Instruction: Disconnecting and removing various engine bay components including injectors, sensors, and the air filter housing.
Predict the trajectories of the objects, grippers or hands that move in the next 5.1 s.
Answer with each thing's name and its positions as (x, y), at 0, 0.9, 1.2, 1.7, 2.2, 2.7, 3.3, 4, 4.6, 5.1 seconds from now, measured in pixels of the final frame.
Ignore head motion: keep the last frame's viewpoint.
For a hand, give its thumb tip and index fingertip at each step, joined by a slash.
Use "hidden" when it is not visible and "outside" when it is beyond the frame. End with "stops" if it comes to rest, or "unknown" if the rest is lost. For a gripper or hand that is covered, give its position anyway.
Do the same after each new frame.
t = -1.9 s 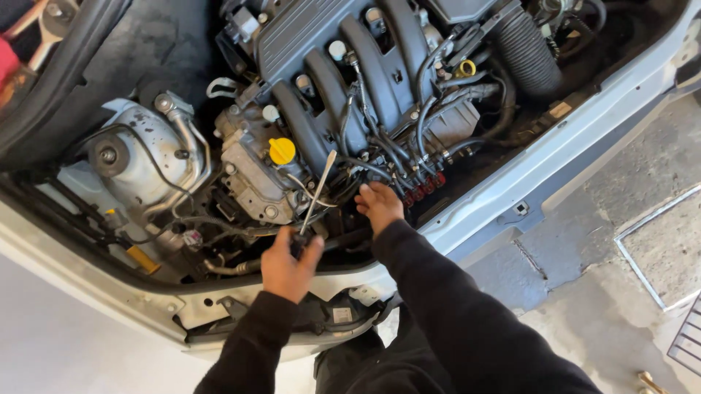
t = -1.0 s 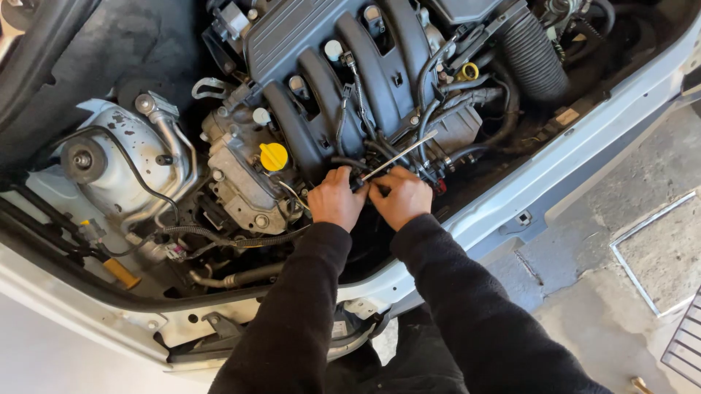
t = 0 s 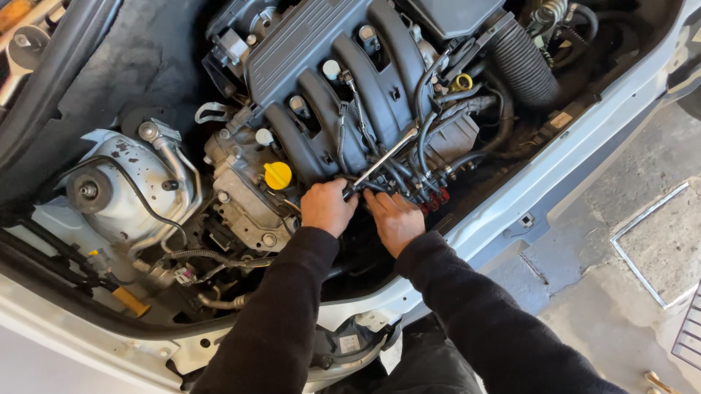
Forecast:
flathead screwdriver with black handle: (378, 164) (380, 166) (381, 163) (371, 171) (384, 186) (376, 174) (359, 171) (381, 188) (372, 171) (360, 185)
black wiring connector: hidden hidden hidden hidden hidden hidden (355, 209) (355, 213) (371, 213) (380, 214)
left hand: (357, 196)/(345, 194) (355, 193)/(344, 190) (354, 193)/(342, 189) (350, 204)/(335, 200) (356, 209)/(358, 193) (351, 206)/(345, 187) (342, 208)/(335, 191) (345, 227)/(343, 190) (337, 206)/(335, 188) (333, 217)/(316, 210)
right hand: (370, 208)/(366, 191) (375, 217)/(364, 193) (372, 213)/(365, 195) (361, 219)/(359, 204) (357, 221)/(357, 211) (366, 222)/(361, 205) (346, 221)/(351, 196) (347, 214)/(351, 202) (358, 223)/(365, 217) (367, 224)/(369, 218)

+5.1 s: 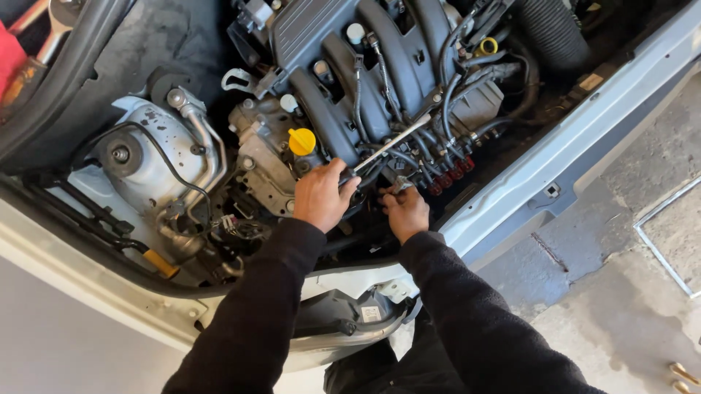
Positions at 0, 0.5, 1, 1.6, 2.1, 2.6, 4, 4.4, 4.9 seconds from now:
flathead screwdriver with black handle: (386, 148) (383, 154) (436, 202) (385, 153) (359, 162) (373, 140) (377, 93) outside outside
red injector rail with hoses: (450, 175) (450, 175) (450, 175) (450, 175) (460, 163) (474, 146) (436, 123) (436, 138) (434, 136)
left hand: (358, 181)/(342, 174) (366, 197)/(352, 188) (403, 238)/(388, 236) (372, 191)/(368, 180) (361, 198)/(355, 190) (391, 182)/(386, 167) (388, 130)/(374, 119) outside (261, 95)/(241, 59)
right hand: (389, 194)/(391, 190) (381, 201)/(389, 191) (386, 193)/(387, 187) (401, 179)/(408, 171) (411, 176)/(415, 165) (424, 154)/(431, 143) (449, 130)/(473, 126) (451, 138)/(472, 131) (454, 137)/(472, 128)

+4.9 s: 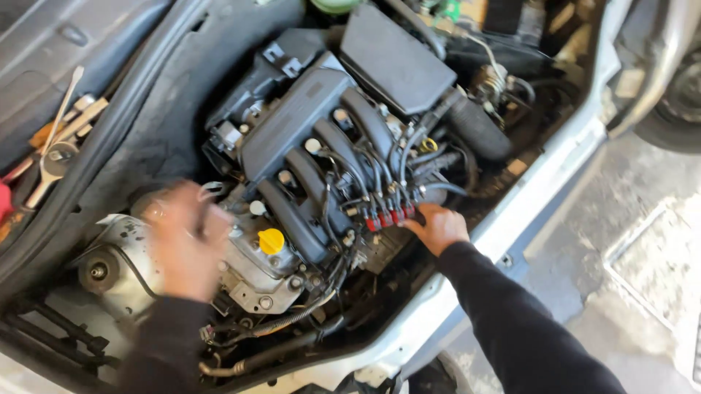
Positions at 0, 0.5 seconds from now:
left hand: (221, 220)/(202, 194) outside/(393, 389)
right hand: (404, 223)/(420, 212) (398, 234)/(415, 237)

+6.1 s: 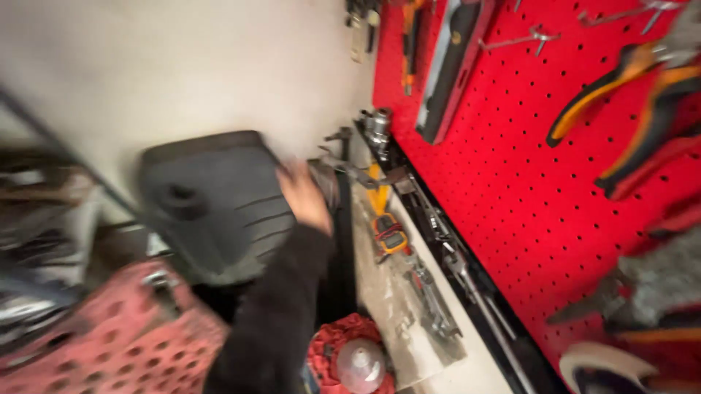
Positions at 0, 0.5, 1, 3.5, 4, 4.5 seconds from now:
left hand: (298, 170)/(294, 167) outside unknown

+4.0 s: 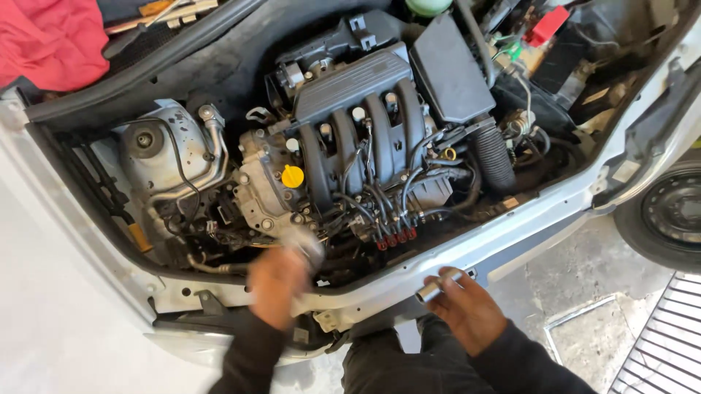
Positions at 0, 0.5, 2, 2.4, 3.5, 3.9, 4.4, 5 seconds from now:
red injector rail with hoses: (396, 238) (396, 238) (399, 231) (405, 211) (395, 215) (392, 225) (390, 233) (397, 235)
ratchet wrench: (298, 254) (416, 371) (348, 275) (367, 262) (386, 254) (376, 259) (382, 259) (385, 258)
long chrome socket: (436, 287) (440, 318) (352, 259) (372, 247) (394, 239) (390, 244) (393, 244) (397, 243)
left hand: (298, 257)/(303, 260) (433, 382)/(411, 378) (357, 283)/(340, 282) (374, 268)/(364, 262) (387, 258)/(376, 255) (381, 266)/(367, 262) (389, 264)/(371, 261) (395, 262)/(381, 261)
right hand: (453, 280)/(443, 274) (449, 310)/(434, 311) (415, 238)/(417, 235) (425, 220)/(422, 220) (410, 223)/(404, 222) (408, 229)/(401, 226) (407, 236)/(401, 238) (411, 236)/(405, 238)

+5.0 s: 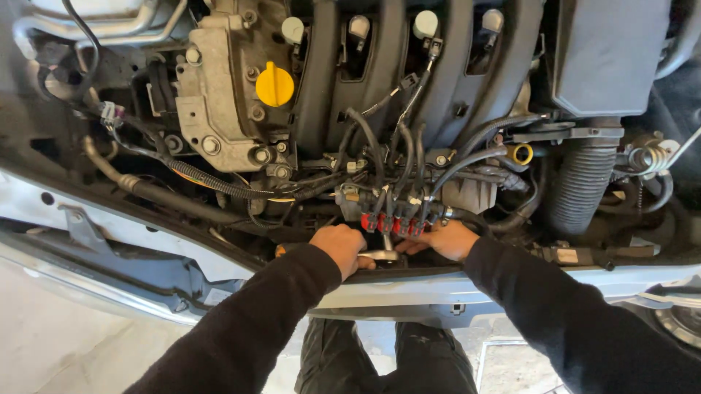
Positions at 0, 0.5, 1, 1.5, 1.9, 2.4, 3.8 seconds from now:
red injector rail with hoses: (392, 223) (395, 240) (388, 241) (390, 236) (403, 220) (404, 213) (415, 202)
ratchet wrench: (364, 255) (365, 254) (376, 255) (356, 247) (353, 253) (401, 270) (395, 266)
long chrome socket: (388, 242) (382, 244) (386, 240) (390, 234) (389, 235) (395, 248) (369, 243)
left hand: (375, 267)/(357, 256) (366, 262)/(354, 258) (364, 264)/(364, 262) (351, 262)/(345, 243) (354, 264)/(341, 243) (423, 287)/(409, 287) (452, 283)/(450, 279)
right hand: (410, 235)/(400, 233) (409, 252)/(403, 255) (400, 250)/(396, 255) (402, 246)/(392, 242) (407, 241)/(400, 229) (410, 230)/(413, 223) (412, 215)/(411, 207)

